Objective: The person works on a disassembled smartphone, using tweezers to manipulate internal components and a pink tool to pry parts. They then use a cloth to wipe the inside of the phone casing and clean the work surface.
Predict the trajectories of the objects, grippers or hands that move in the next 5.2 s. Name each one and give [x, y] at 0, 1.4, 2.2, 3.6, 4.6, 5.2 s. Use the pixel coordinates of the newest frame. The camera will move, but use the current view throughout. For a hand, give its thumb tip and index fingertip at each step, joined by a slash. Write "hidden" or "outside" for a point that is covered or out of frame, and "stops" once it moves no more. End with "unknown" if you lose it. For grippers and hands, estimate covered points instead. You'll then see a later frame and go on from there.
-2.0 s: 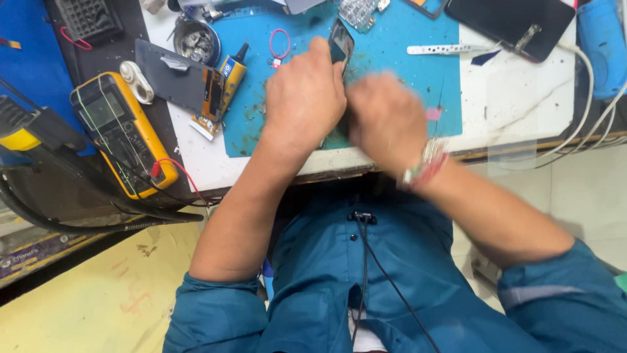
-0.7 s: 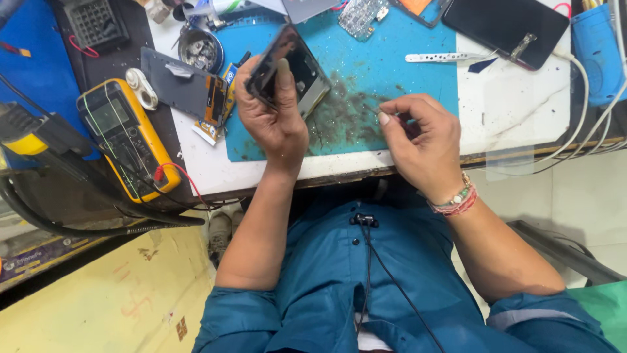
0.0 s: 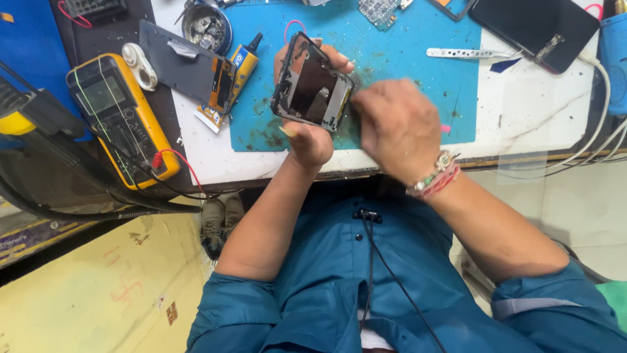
black disassembled smartphone frame: [312, 84] [309, 85] [311, 89] [316, 88] [319, 98] [316, 93]
pink pry tool: [404, 113] [408, 112] [404, 104] [399, 120] [394, 134] [400, 122]
left hand: [289, 136]/[307, 46] [290, 143]/[301, 49] [299, 145]/[305, 48] [303, 151]/[308, 51] [313, 176]/[310, 59] [315, 107]/[304, 50]
right hand: [365, 116]/[355, 106] [364, 89]/[363, 84] [361, 93]/[359, 85] [354, 122]/[350, 115] [351, 131]/[351, 123] [367, 113]/[364, 104]

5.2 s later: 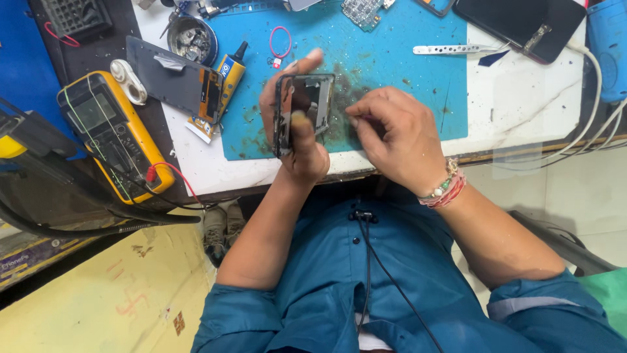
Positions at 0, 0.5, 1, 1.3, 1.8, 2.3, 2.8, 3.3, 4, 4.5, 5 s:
black disassembled smartphone frame: [304, 106] [294, 119] [306, 118] [308, 123] [307, 122] [315, 123] [317, 124] [316, 119] [313, 122] [322, 115] [321, 92]
pink pry tool: [390, 128] [397, 115] [399, 123] [395, 135] [394, 128] [394, 130] [396, 131] [416, 93] [395, 135] [405, 100] [415, 61]
left hand: [302, 120]/[290, 64] [291, 135]/[283, 120] [307, 141]/[300, 127] [309, 143]/[302, 132] [307, 142]/[301, 130] [312, 141]/[307, 131] [315, 141]/[309, 130] [314, 136]/[314, 130] [314, 137]/[309, 126] [320, 158]/[297, 128] [306, 126]/[289, 96]
right hand: [357, 121]/[354, 113] [357, 116]/[355, 111] [364, 115]/[356, 111] [357, 121]/[353, 118] [358, 117]/[358, 116] [356, 119]/[353, 116] [355, 117]/[353, 116] [372, 87]/[366, 88] [355, 117]/[354, 114] [367, 96]/[366, 90] [382, 56]/[381, 50]

